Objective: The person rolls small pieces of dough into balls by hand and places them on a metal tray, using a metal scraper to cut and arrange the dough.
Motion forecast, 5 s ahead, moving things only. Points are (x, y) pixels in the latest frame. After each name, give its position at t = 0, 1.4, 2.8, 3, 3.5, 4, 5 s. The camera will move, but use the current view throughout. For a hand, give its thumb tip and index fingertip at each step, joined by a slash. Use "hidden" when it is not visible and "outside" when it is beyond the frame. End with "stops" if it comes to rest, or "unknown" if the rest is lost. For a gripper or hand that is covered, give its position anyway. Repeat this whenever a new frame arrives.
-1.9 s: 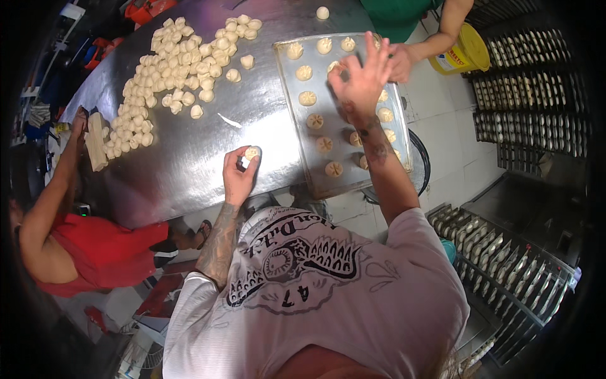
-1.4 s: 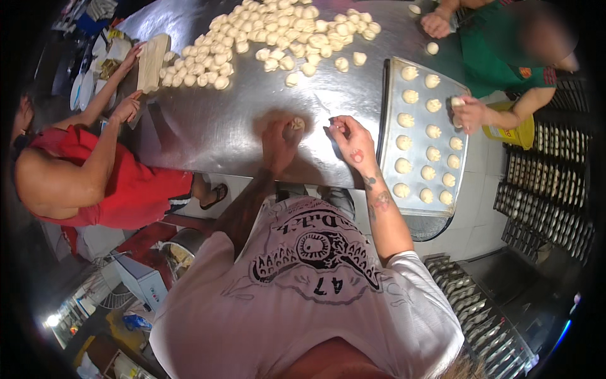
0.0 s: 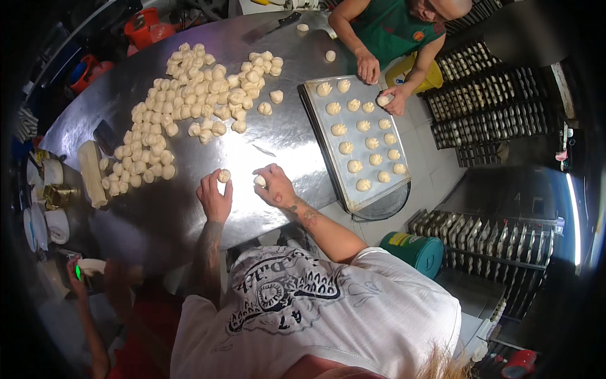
small dough ball: (223, 175) (216, 178) (214, 179) (214, 178) (213, 180) (212, 181) (211, 185)
small dough ball: hidden hidden (361, 84) (361, 84) (361, 84) (361, 82) (418, 112)
left hand: (228, 183)/(218, 171) (222, 181)/(210, 171) (220, 182)/(209, 172) (218, 184)/(207, 173) (219, 184)/(208, 174) (218, 185)/(206, 174) (217, 188)/(204, 178)
right hand: (257, 188)/(255, 173) (251, 189)/(248, 178) (342, 121)/(343, 120) (353, 103)/(357, 95) (367, 94)/(366, 87) (349, 89)/(351, 78) (391, 111)/(392, 110)

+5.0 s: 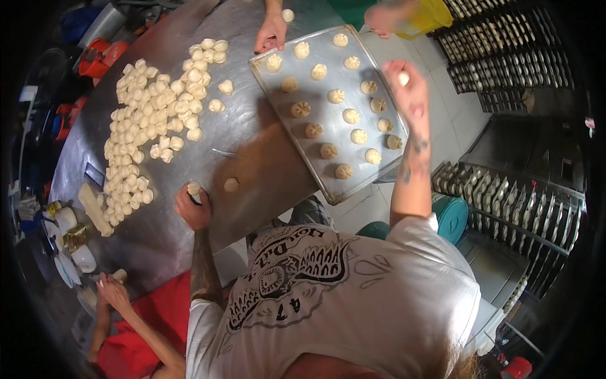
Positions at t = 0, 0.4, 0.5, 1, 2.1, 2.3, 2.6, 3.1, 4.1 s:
small dough ball: (194, 189) (195, 185) (196, 184) (198, 183) (198, 181) (196, 183) (204, 188) (344, 173) (349, 179)
small dough ball: (403, 79) (331, 119) (316, 128) (261, 164) (267, 173) (283, 192) (320, 194) (376, 162) (373, 166)
left hand: (201, 190)/(187, 183) (202, 187)/(190, 180) (205, 185)/(192, 178) (206, 185)/(192, 179) (208, 181)/(194, 174) (204, 182)/(190, 176) (213, 183)/(202, 177) (345, 180)/(340, 163) (188, 150)/(174, 150)
right hand: (376, 72)/(379, 69) (251, 199)/(246, 191) (244, 198)/(243, 191) (253, 161)/(254, 159) (264, 176)/(262, 156) (279, 197)/(278, 179) (316, 199)/(316, 181) (365, 166)/(373, 146) (246, 191)/(239, 161)

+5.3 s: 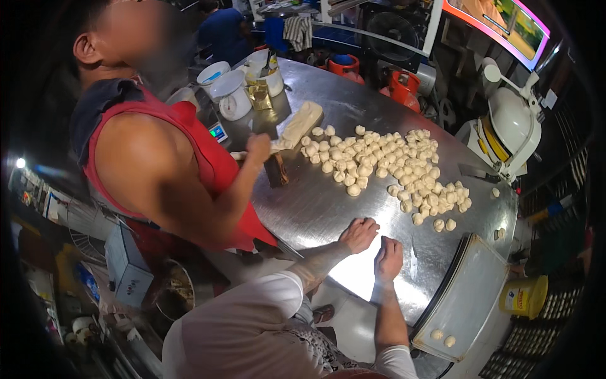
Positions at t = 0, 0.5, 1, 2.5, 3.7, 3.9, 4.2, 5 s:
small thin metal blade: (414, 256) (414, 256) (414, 256) (414, 256) (414, 256) (414, 256) (414, 256) (393, 261)
left hand: (370, 236)/(374, 232) (359, 248)/(365, 245) (351, 245)/(360, 244) (348, 250)/(352, 250) (362, 243)/(366, 244) (360, 249)/(363, 250) (371, 244)/(376, 241) (385, 271)/(390, 256)
right hand: (387, 251)/(386, 244) (390, 266)/(387, 260) (391, 273)/(387, 268) (379, 269)/(378, 263) (392, 261)/(394, 253) (385, 265)/(388, 258) (394, 248)/(398, 243) (394, 277)/(399, 263)

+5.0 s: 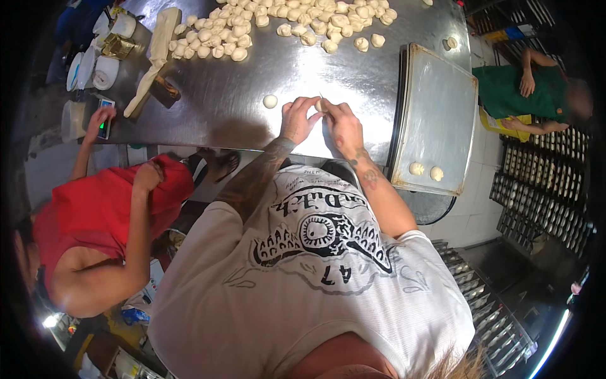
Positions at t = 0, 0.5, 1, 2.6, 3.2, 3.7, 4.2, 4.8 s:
small thin metal blade: (323, 102) (326, 109) (333, 130) hidden (341, 85) stops
small dough ball: (320, 106) (322, 108) (325, 111) (324, 109) (453, 177) stops
small dough ball: (270, 101) (270, 101) (270, 101) (278, 110) (415, 145) (419, 148) stops
left hand: (320, 116)/(317, 99) (319, 119)/(319, 104) (308, 120)/(300, 99) (280, 117)/(276, 104) (408, 152)/(413, 135) (312, 82)/(324, 81) (271, 74)/(263, 68) (273, 96)/(277, 88)
right hand: (330, 119)/(326, 102) (336, 130)/(330, 115) (340, 142)/(333, 126) (319, 118)/(322, 101) (448, 177)/(462, 175) (325, 107)/(330, 87) (309, 75)/(314, 64) (306, 112)/(297, 105)

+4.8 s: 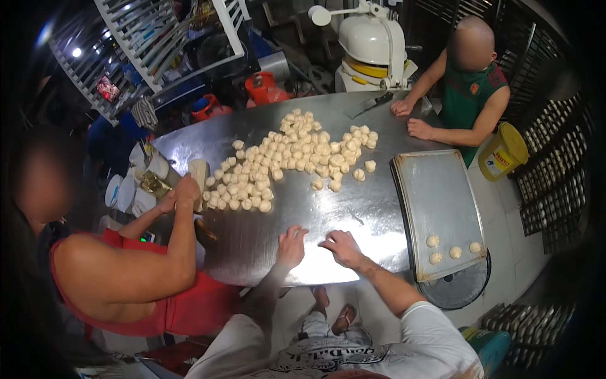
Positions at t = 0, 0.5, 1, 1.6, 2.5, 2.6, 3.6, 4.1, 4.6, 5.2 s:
small thin metal blade: (349, 217) (349, 217) (349, 217) (349, 217) (349, 217) (349, 217) (349, 217) (339, 234) (354, 253) (322, 249)
small dough ball: hidden hidden hidden hidden hidden hidden (338, 232) (338, 238) (342, 239) (470, 233)
left hand: (301, 238)/(303, 231) (308, 246)/(310, 239) (303, 246)/(306, 238) (302, 258)/(308, 254) (307, 237)/(311, 238) (311, 241)/(315, 241) (314, 239)/(311, 229) (341, 246)/(335, 233) (342, 249)/(337, 235) (306, 252)/(291, 241)
right hand: (331, 247)/(323, 243) (325, 247)/(318, 242) (339, 248)/(332, 244) (338, 248)/(330, 242) (335, 233)/(328, 228) (333, 238)/(327, 232) (365, 237)/(374, 232) (347, 247)/(343, 234) (362, 258)/(354, 248) (333, 255)/(327, 243)

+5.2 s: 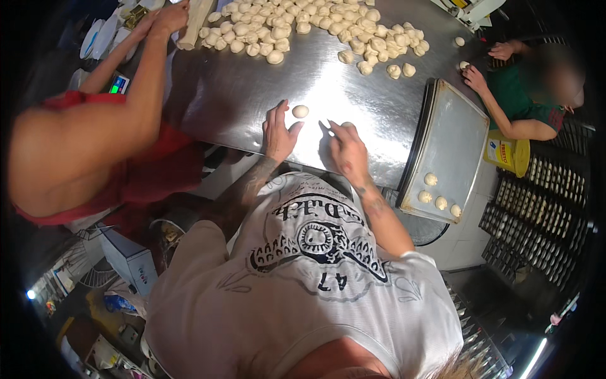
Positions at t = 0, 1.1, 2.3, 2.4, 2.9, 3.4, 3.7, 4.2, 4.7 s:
small thin metal blade: (324, 127) (360, 138) hidden hidden hidden (372, 108) stops
small dough ball: hidden hidden hidden hidden hidden (335, 87) (314, 104) hidden hidden
small dough ball: hidden hidden hidden hidden hidden (336, 103) (349, 142) hidden hidden
small dough ball: hidden hidden hidden hidden (305, 29) (333, 66) stops
left hand: (303, 123)/(290, 105) (310, 128)/(305, 108) (431, 173)/(426, 168) (390, 133)/(406, 152) (304, 37)/(301, 27) (333, 78)/(323, 60) (319, 109)/(321, 100) (296, 134)/(300, 128) (311, 104)/(315, 98)
right hand: (334, 139)/(332, 123) (364, 155)/(366, 139) (432, 192)/(440, 181) (376, 168)/(385, 149) (335, 39)/(341, 33) (334, 105)/(339, 102) (342, 141)/(352, 132) (340, 155)/(334, 145) (338, 126)/(333, 116)

